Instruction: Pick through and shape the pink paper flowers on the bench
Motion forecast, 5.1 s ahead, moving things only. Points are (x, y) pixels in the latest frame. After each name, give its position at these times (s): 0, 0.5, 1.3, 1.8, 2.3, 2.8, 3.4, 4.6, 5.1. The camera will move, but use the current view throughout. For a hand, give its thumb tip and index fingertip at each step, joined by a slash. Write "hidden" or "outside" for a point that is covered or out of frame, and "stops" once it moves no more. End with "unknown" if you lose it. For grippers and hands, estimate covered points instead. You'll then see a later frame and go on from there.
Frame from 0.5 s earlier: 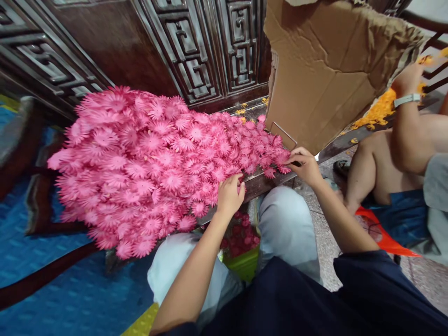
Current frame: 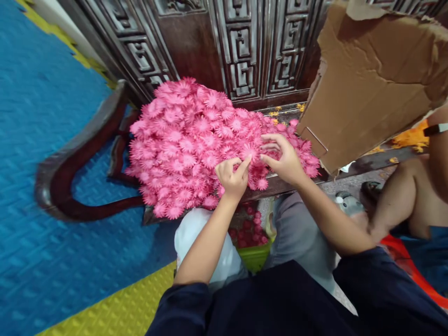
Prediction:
bunch of pink paper flowers: hidden hidden (261, 172) (261, 172) (261, 173) (246, 166) (209, 163) (234, 142) (236, 156)
pink paper flower: (249, 152) (238, 156) hidden hidden hidden hidden hidden hidden hidden
left hand: (245, 162)/(247, 159) (231, 165)/(236, 160) (264, 171)/(265, 162) (262, 172)/(264, 165) (263, 172)/(264, 169) (256, 164)/(256, 162) (212, 155)/(213, 158) (244, 138)/(242, 137) (247, 150)/(247, 148)
right hand: (259, 156)/(258, 141) (241, 159)/(245, 153) (312, 163)/(314, 163) (311, 172)/(311, 172) (311, 167)/(309, 162) (258, 168)/(251, 155) (229, 165)/(229, 157) (226, 185)/(226, 182) (257, 154)/(260, 154)

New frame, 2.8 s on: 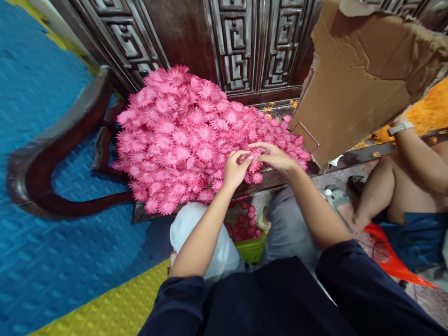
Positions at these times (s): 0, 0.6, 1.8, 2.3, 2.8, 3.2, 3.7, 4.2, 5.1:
bunch of pink paper flowers: (242, 159) (205, 155) (230, 135) (233, 148) (211, 153) (207, 152) (212, 154) (223, 157) (222, 158)
pink paper flower: hidden hidden hidden (252, 150) (226, 145) (222, 145) (226, 144) (232, 147) (231, 148)
left hand: (252, 156)/(252, 155) (208, 146)/(209, 150) (240, 130)/(239, 129) (244, 142)/(243, 140) (218, 145)/(216, 144) (215, 147)/(209, 144) (221, 145)/(220, 144) (234, 148)/(232, 148) (234, 150)/(232, 149)
right hand: (255, 160)/(247, 148) (226, 157)/(226, 150) (222, 178)/(222, 175) (253, 147)/(256, 147) (228, 151)/(231, 149) (226, 152)/(229, 148) (231, 147)/(231, 148) stops

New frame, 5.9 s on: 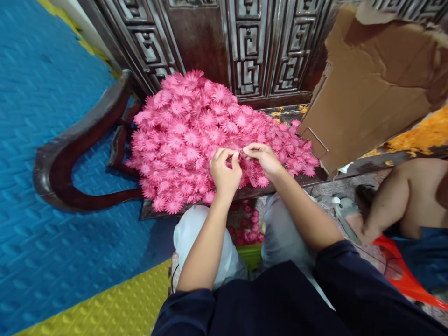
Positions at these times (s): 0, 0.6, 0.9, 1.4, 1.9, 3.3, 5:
bunch of pink paper flowers: (230, 161) (230, 161) (239, 165) (246, 170) (243, 169) (258, 162) (271, 178)
left hand: (237, 155)/(240, 159) (237, 155)/(238, 153) (246, 159)/(247, 159) (251, 165)/(253, 167) (247, 164)/(250, 166) (265, 161)/(261, 153) (273, 175)/(273, 178)
right hand: (245, 151)/(245, 152) (313, 152)/(315, 151) (299, 152)/(297, 153) (296, 127)/(291, 126) (284, 129)/(284, 125) (289, 132)/(293, 131) unknown

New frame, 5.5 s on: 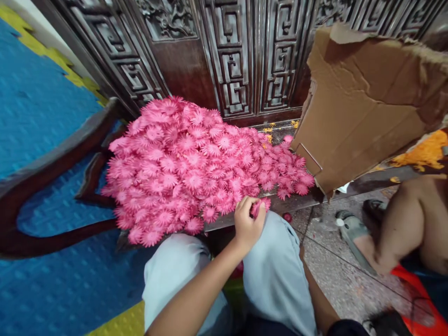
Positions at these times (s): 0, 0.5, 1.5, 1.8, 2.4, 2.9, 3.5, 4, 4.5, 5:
bunch of pink paper flowers: (259, 207) (193, 185) (171, 182) hidden hidden hidden hidden hidden hidden hidden
small stack of pink paper flowers: hidden hidden (188, 185) (188, 184) (188, 182) (193, 175) (199, 177) (207, 169) (199, 170) (201, 175)
left hand: (260, 203)/(260, 207) (202, 177)/(193, 174) (177, 172)/(169, 182) (181, 175)/(164, 178) (185, 181)/(185, 180) (159, 177)/(160, 182) (144, 181)/(149, 182) (158, 170)/(145, 165) (195, 174)/(191, 162) (199, 175)/(199, 173)

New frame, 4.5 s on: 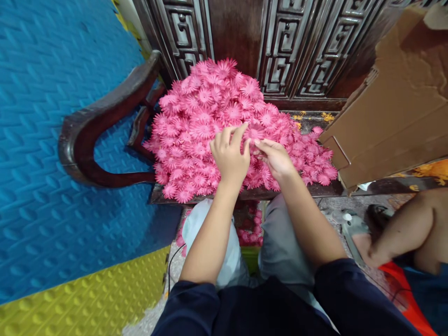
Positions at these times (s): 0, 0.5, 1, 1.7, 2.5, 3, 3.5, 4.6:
left hand: (251, 140)/(248, 128) (253, 141)/(252, 140) (247, 142)/(249, 146) (204, 130)/(202, 128) (251, 141)/(253, 143) (247, 139)/(245, 143) (243, 141)/(244, 142) (250, 141)/(251, 141)
right hand: (254, 141)/(255, 145) (256, 138)/(254, 142) (252, 140)/(251, 144) (262, 133)/(262, 139) (254, 139)/(253, 143) stops

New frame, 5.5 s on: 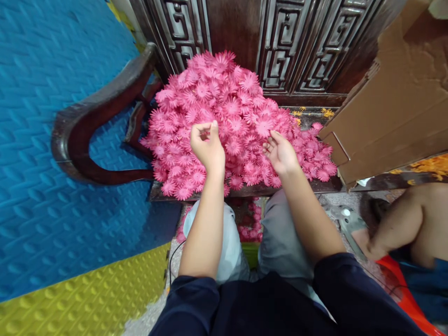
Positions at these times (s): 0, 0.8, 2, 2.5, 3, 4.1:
small stack of pink paper flowers: (265, 128) (255, 138) (257, 134) (258, 139) (254, 139) (259, 137)
left hand: (217, 123)/(214, 126) (256, 138)/(252, 135) (229, 127)/(228, 130) (254, 136)/(246, 133) (249, 139)/(252, 139) (253, 135)/(250, 136)
right hand: (269, 127)/(269, 134) (256, 136)/(258, 135) (266, 135)/(266, 131) (258, 136)/(257, 135) (257, 134)/(258, 134) (260, 135)/(259, 133)

